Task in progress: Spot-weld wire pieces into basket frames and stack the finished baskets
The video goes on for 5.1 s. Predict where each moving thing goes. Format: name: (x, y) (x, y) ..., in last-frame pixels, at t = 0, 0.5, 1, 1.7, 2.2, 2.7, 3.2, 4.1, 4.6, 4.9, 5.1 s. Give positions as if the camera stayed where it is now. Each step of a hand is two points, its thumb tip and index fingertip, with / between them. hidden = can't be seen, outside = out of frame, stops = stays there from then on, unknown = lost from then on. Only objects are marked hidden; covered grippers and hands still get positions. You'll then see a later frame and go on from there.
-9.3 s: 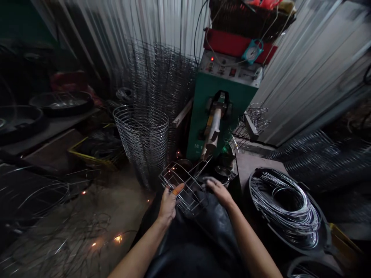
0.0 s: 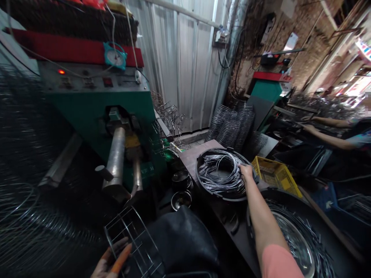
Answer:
wire basket frame: hidden hidden (128, 252) (101, 252) (115, 233) (115, 230) (116, 226) (112, 220) (114, 218) stops
U-shaped wire piece: hidden hidden hidden (151, 204) (150, 184) (150, 182) (151, 180) (177, 201) (144, 187) stops

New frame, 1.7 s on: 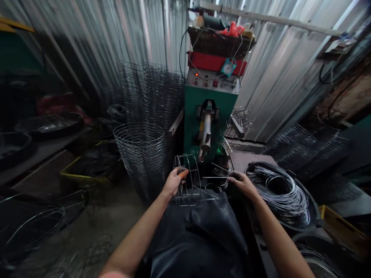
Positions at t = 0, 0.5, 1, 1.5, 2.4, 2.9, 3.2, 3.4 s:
wire basket frame: (188, 180) (192, 177) (191, 175) (192, 174) (191, 169) stops
U-shaped wire piece: (217, 173) (214, 162) (213, 161) (214, 160) (222, 187) (210, 162) stops
left hand: (190, 171)/(187, 171) (193, 166)/(191, 167) (193, 165)/(191, 166) (194, 163)/(191, 164) (192, 161)/(188, 163) stops
right hand: (227, 177)/(228, 179) (222, 166)/(221, 168) (219, 166)/(218, 167) (219, 164)/(219, 166) (231, 181)/(229, 181) (214, 165)/(212, 165) stops

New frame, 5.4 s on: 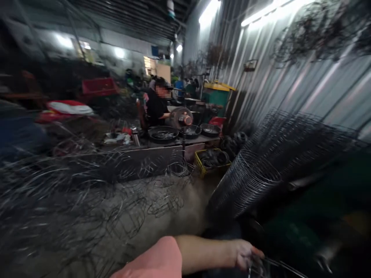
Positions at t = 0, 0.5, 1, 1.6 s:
wire basket frame: (259, 267) outside outside outside
U-shaped wire piece: (288, 268) (320, 272) outside outside
left hand: (267, 253)/(270, 263) outside/(283, 266) outside/(284, 274) outside/(281, 260)

